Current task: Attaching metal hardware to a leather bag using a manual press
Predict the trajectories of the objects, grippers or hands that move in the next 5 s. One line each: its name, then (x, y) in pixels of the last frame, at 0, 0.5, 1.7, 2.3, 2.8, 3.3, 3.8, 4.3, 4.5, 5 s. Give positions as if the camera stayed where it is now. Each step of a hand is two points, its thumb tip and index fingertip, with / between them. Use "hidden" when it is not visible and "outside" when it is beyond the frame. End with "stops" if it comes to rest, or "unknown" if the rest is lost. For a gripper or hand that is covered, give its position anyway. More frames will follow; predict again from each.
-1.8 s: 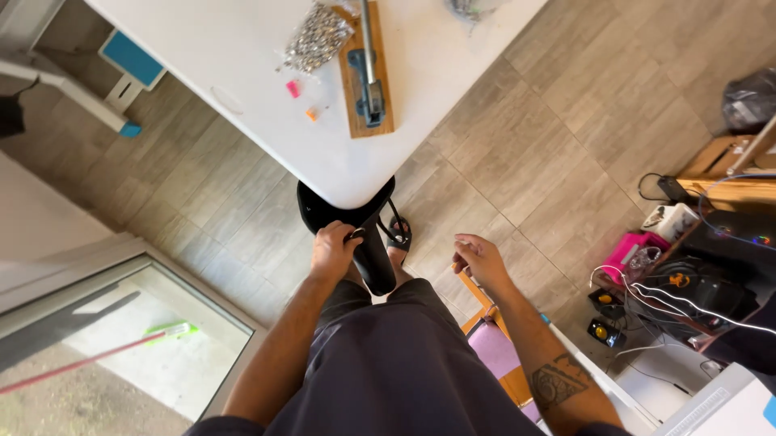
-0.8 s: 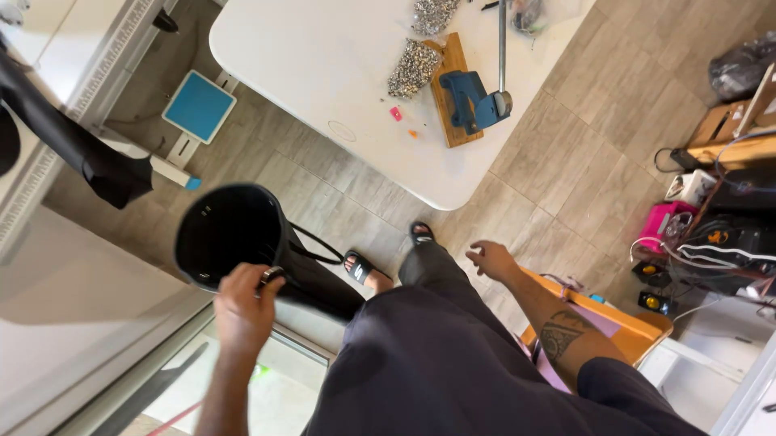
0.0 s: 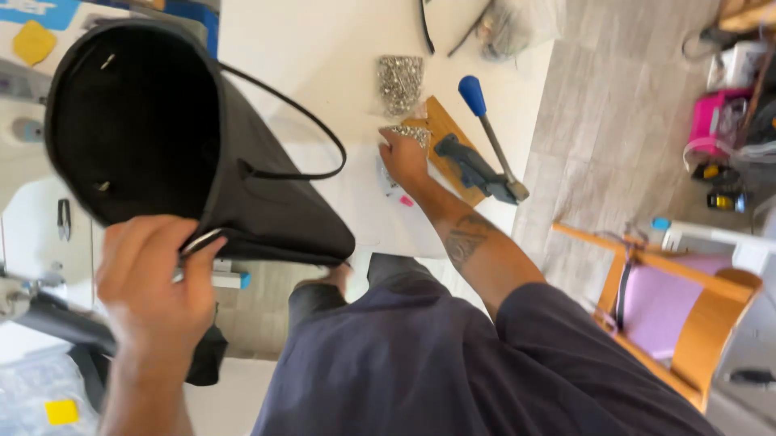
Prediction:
black leather bag: (188, 157) (159, 72) (213, 92) (219, 87) (261, 65) (232, 59) (228, 37) (266, 50) (264, 50) (268, 87)
left hand: (211, 226)/(193, 227) (195, 164)/(190, 161) (235, 176)/(219, 160) (243, 154)/(230, 144) (223, 93)/(212, 78) (203, 55)/(188, 53) (228, 70)/(214, 69) (242, 97)/(231, 92) (248, 104)/(240, 98) (240, 145)/(241, 137)
right hand: (386, 145)/(383, 129) (396, 123)/(391, 127) (388, 100)/(384, 107) (388, 114)/(382, 117) (378, 170)/(378, 168) (263, 132)/(264, 128) (237, 93)/(241, 91) (258, 118)/(266, 93) (274, 118)/(278, 71) (255, 144)/(255, 134)

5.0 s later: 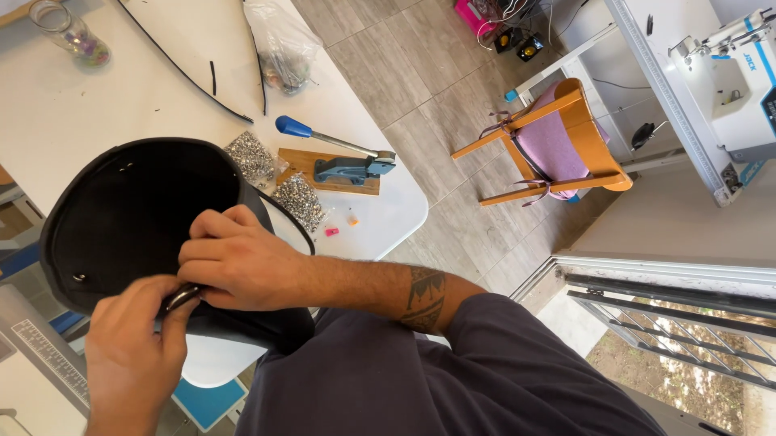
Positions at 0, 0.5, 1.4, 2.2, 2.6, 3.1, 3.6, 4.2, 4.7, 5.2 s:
black leather bag: (170, 240) (169, 253) (182, 279) (180, 274) (179, 271) (189, 261) (190, 264) (189, 264) (186, 280) (155, 285)
left hand: (185, 294)/(181, 288) (177, 334)/(185, 329) (199, 381)/(215, 374) (215, 373)/(223, 377) (213, 368)/(222, 371) (225, 358)/(229, 366) (225, 360)/(229, 369) (219, 372)/(236, 362) (186, 376)/(216, 368) (174, 393)/(201, 375)
right hand: (195, 282)/(189, 275) (195, 333)/(192, 321) (319, 240)/(324, 242) (207, 358)/(222, 355) (215, 349)/(229, 346) (230, 342)/(236, 339) (228, 348)/(237, 343) (242, 345)/(249, 343) (275, 240)/(276, 248) (274, 178)/(272, 178)

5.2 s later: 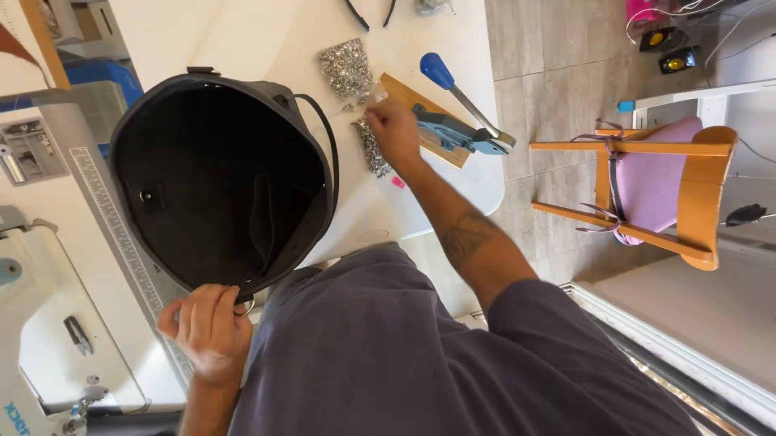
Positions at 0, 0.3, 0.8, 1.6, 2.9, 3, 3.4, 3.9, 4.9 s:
black leather bag: (221, 185) (221, 185) (229, 185) (258, 143) (277, 177) (275, 176) (263, 175) (259, 148) (247, 162)
left hand: (210, 303)/(238, 294) (200, 310)/(233, 290) (211, 290)/(239, 289) (263, 234)/(271, 238) (299, 244)/(310, 229) (299, 244)/(309, 230) (294, 246)/(307, 235) (296, 250)/(305, 235) (257, 268)/(260, 272)
right hand: (369, 110)/(366, 109) (348, 108)/(353, 110) (346, 99)/(352, 109) (390, 160)/(390, 162) (313, 248)/(315, 246) (310, 245)/(313, 243) (306, 239)/(313, 234) (302, 236)/(311, 226) (313, 296)/(305, 285)

